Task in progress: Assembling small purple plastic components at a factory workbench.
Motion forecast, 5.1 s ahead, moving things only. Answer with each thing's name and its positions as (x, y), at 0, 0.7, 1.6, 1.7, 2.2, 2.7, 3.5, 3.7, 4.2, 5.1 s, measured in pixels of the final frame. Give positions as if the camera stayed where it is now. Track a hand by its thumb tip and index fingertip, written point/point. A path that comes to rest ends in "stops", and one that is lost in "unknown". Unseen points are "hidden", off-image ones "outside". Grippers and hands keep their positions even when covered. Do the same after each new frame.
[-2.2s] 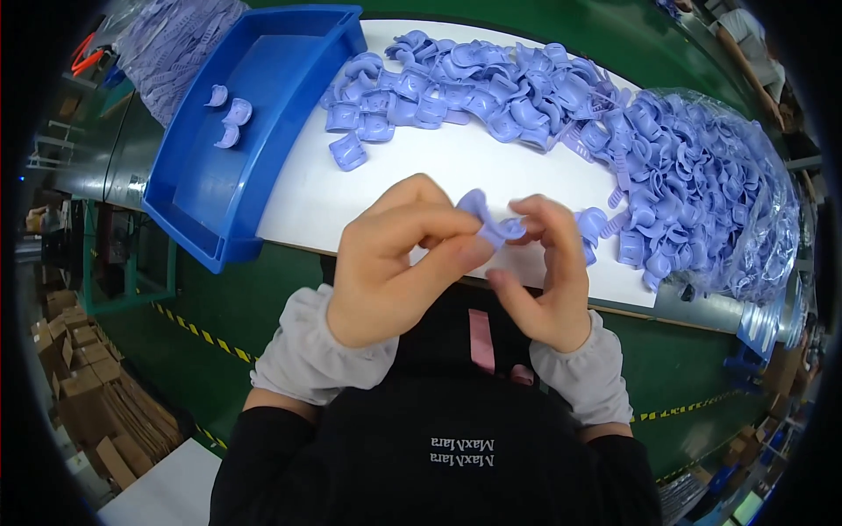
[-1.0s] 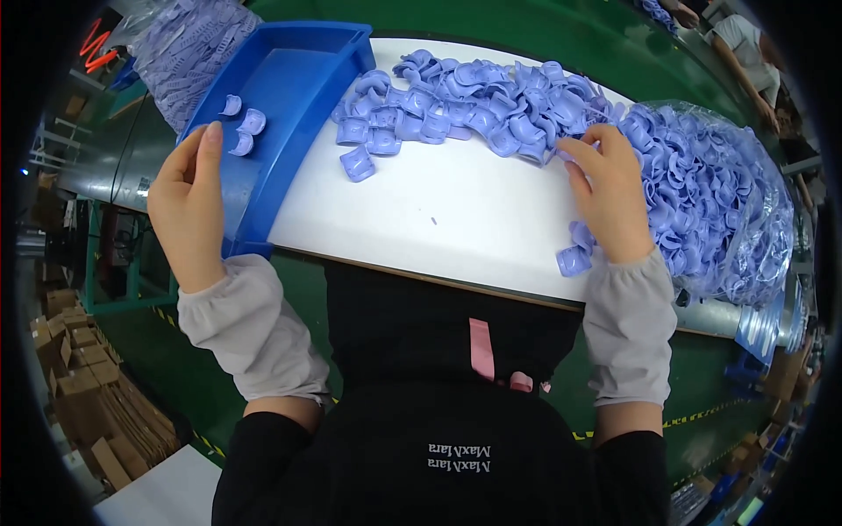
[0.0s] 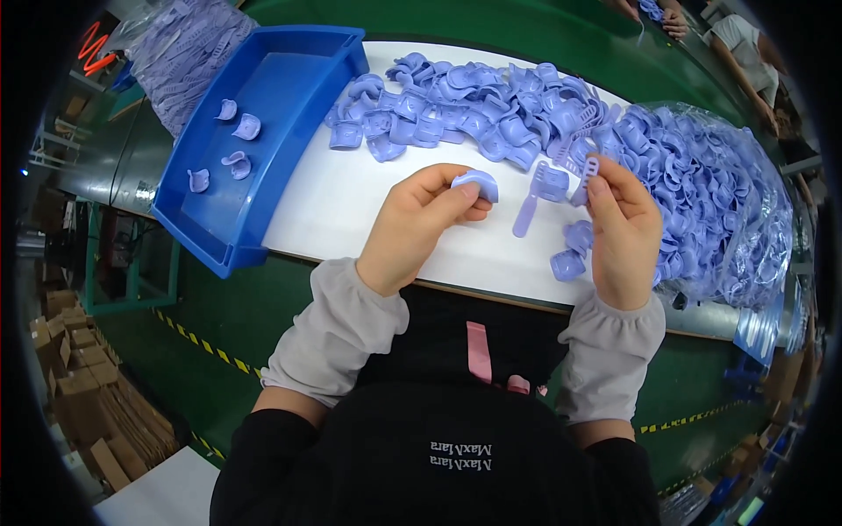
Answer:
purple curved plastic shell: (476, 185) (478, 198) (483, 193) (484, 192) (491, 204) (487, 210) (477, 199) (494, 213) (499, 221) (497, 209)
purple slotted plastic strap: (584, 181) (488, 203) (492, 207) (492, 206) (488, 217) (494, 213) (503, 206) (513, 200) (514, 195) (498, 208)
left hand: (468, 187)/(482, 181) (479, 209)/(479, 183) (475, 207)/(478, 190) (475, 208)/(479, 189) (467, 204)/(478, 201) (469, 221)/(470, 213) (475, 222)/(477, 181) (480, 233)/(491, 186) (481, 241)/(495, 177) (484, 222)/(485, 200)
right hand: (591, 181)/(586, 162) (493, 216)/(495, 198) (503, 208)/(487, 219) (504, 207)/(488, 218) (491, 219)/(481, 228) (492, 229)/(492, 207) (501, 215)/(509, 206) (505, 208)/(513, 199) (513, 198)/(521, 194) (501, 219)/(504, 224)

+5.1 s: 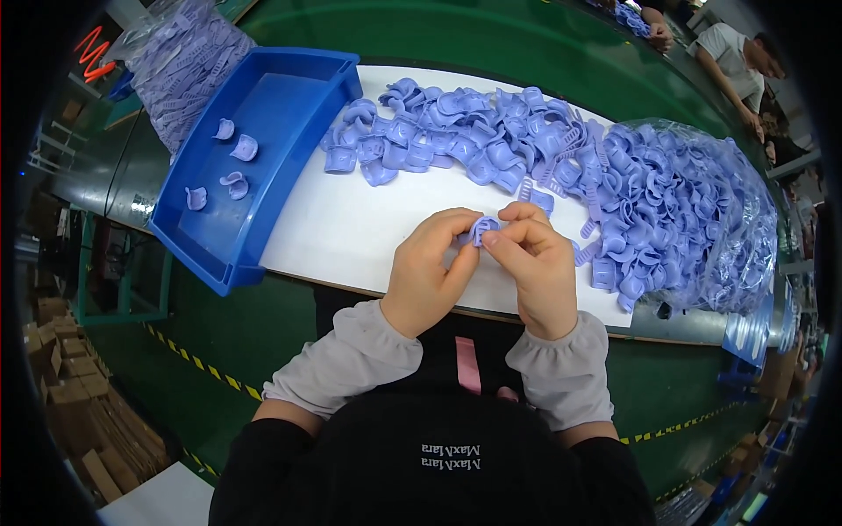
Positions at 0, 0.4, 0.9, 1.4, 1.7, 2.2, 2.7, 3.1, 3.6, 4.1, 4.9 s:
purple curved plastic shell: (484, 231) (493, 237) (507, 269) (485, 235) (483, 240) (485, 243) (486, 247) (494, 245) (490, 239) (486, 261) (203, 149)
purple slotted plastic strap: (485, 230) (498, 240) (528, 246) (492, 264) (488, 272) (487, 264) (488, 257) hidden hidden hidden hidden
left hand: (472, 243)/(473, 222) (472, 247)/(484, 221) (490, 276)/(501, 259) (463, 245)/(484, 250) (451, 222)/(471, 259) (472, 259)/(471, 247) (465, 267)/(476, 257) (476, 270)/(482, 257) (479, 256)/(479, 254) (468, 258)/(483, 268) (212, 161)/(207, 161)
right hand: (488, 241)/(490, 245) (513, 231)/(506, 229) (533, 233)/(528, 241) (500, 267)/(507, 256) (494, 279)/(500, 270) (486, 277)/(493, 272) (490, 263)/(495, 266) (496, 261)/(500, 258) (495, 266)/(499, 252) (483, 274)/(482, 240) (599, 216)/(607, 208)

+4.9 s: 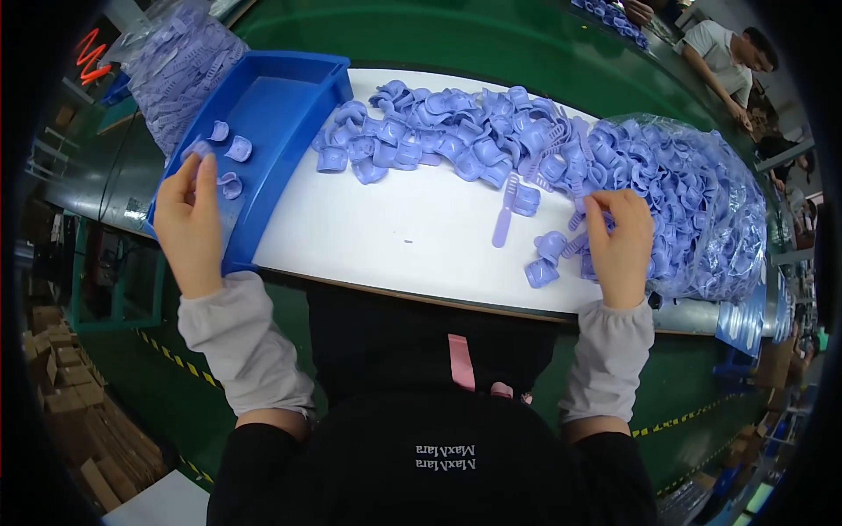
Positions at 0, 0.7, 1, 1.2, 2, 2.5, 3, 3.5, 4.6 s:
purple curved plastic shell: (526, 200) (534, 201) (480, 231) (442, 254) hidden hidden (445, 277) (474, 218) (470, 228)
purple slotted plastic strap: (580, 201) (580, 226) (576, 214) (569, 209) (537, 239) (533, 240) (522, 240) (504, 252) (482, 252)
left hand: (210, 160)/(204, 161) (521, 212)/(529, 195) (523, 207)/(523, 196) (495, 196)/(495, 185) (427, 297)/(426, 279) (423, 291)/(424, 274) (434, 282)/(436, 270) (466, 218)/(473, 202) (462, 242)/(468, 212)
right hand: (583, 208)/(591, 200) (595, 205)/(595, 193) (586, 216)/(585, 191) (567, 218)/(565, 203) (538, 232)/(531, 226) (535, 229)/(516, 204) (529, 227)/(498, 212) (507, 240)/(500, 228) (479, 251)/(473, 245)

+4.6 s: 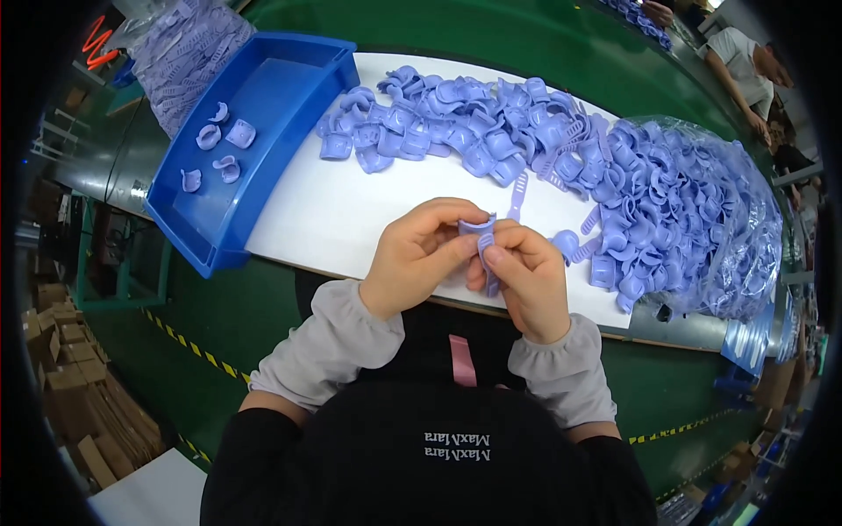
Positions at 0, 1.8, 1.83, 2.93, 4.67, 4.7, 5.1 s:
purple curved plastic shell: (478, 227) (487, 234) (486, 234) (501, 239) (508, 267) (510, 271) (494, 246)
purple slotted plastic strap: (488, 255) (495, 258) (495, 259) (517, 213) (504, 261) (514, 255) (515, 249)
left hand: (468, 241)/(477, 209) (470, 237)/(479, 228) (471, 239)/(480, 231) (478, 253)/(487, 216) (486, 269)/(502, 244) (487, 272)/(502, 248) (476, 256)/(486, 239)
right hand: (486, 252)/(479, 245) (499, 244)/(497, 246) (498, 248)/(496, 248) (517, 219)/(519, 215) (522, 242)/(513, 255) (528, 237)/(519, 249) (517, 253)/(513, 245)

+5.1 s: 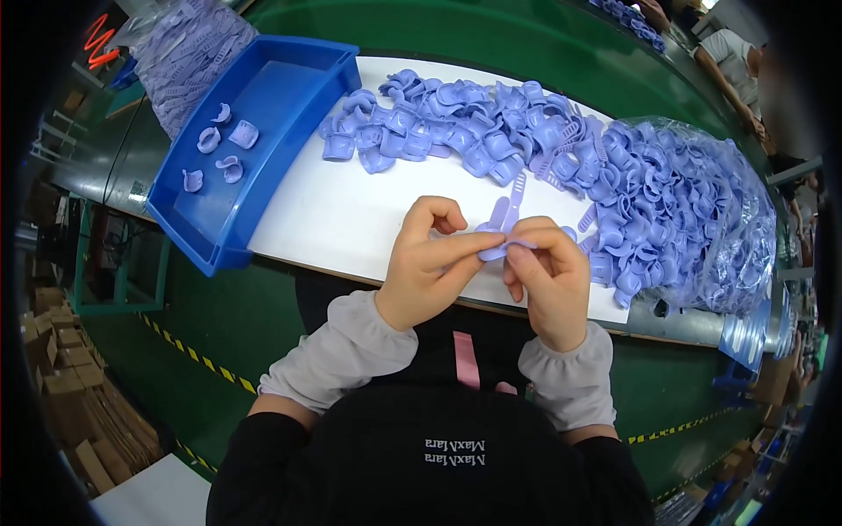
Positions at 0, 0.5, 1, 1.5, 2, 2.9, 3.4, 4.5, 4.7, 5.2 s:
purple curved plastic shell: (492, 242) (480, 236) (485, 242) (492, 233) (497, 238) (494, 264) (485, 260) (201, 162) stops
purple slotted plastic strap: (513, 245) (471, 268) (488, 252) hidden hidden hidden hidden hidden hidden hidden
purple slotted plastic strap: (514, 204) (514, 204) (514, 204) (514, 204) (514, 204) (514, 204) (514, 204) (524, 187) (529, 188) (501, 257)
purple curved plastic shell: hidden hidden (475, 161) (475, 161) (475, 161) (475, 161) (475, 161) (475, 161) (470, 147) (479, 215)
left hand: (475, 252)/(485, 235) (468, 251)/(468, 243) (468, 260)/(473, 247) (473, 252)/(477, 242) (489, 255)/(488, 253) (487, 265)/(492, 277) (469, 246)/(480, 275) (432, 171)/(427, 155) (479, 177)/(476, 157) (472, 217)/(482, 199)
right hand: (514, 248)/(511, 241) (483, 273)/(483, 264) (489, 260)/(495, 262) (496, 254)/(501, 252) (499, 265)/(514, 230) (494, 274)/(489, 215) (484, 279)/(476, 218) (517, 199)/(530, 193) (535, 197)/(542, 196) (507, 226)/(500, 232)

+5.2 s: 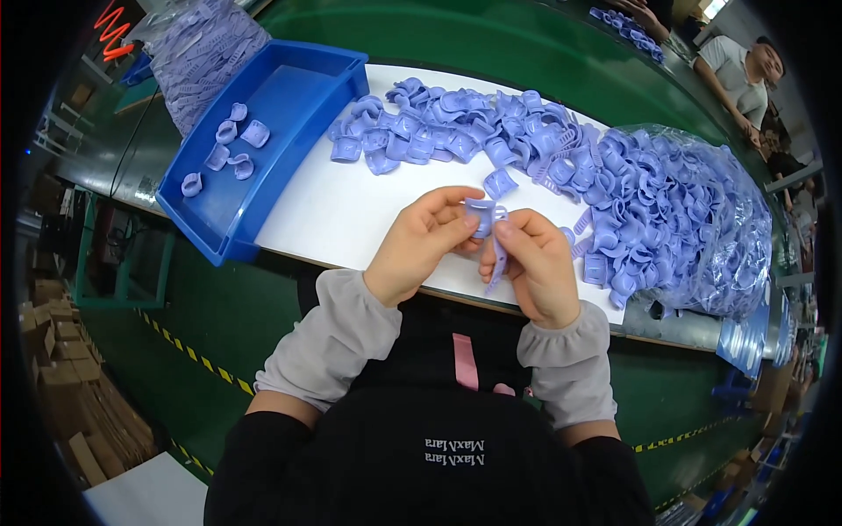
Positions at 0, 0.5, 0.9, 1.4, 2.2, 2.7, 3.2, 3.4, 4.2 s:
purple slotted plastic strap: (499, 254) (489, 260) (495, 261) (496, 278) (508, 216) (495, 219) (487, 223) (476, 222) (498, 261)
purple curved plastic shell: (479, 216) (476, 220) (484, 222) (484, 240) (488, 240) (488, 236) (485, 223) (478, 222) (504, 268)
left hand: (472, 218)/(481, 201) (467, 225)/(478, 212) (473, 230)/(484, 218) (471, 248)/(475, 244) (478, 257)/(483, 204) (479, 239)/(481, 221) (480, 234)/(475, 217) (471, 235)/(469, 217) (479, 263)/(497, 244)
right hand: (505, 226)/(498, 232) (490, 228)/(483, 238) (497, 229)/(492, 240) (485, 255)/(483, 256) (500, 235)/(500, 227) (493, 232)/(500, 227) (491, 238)/(493, 240) (484, 237)/(488, 239) (524, 243)/(503, 254)

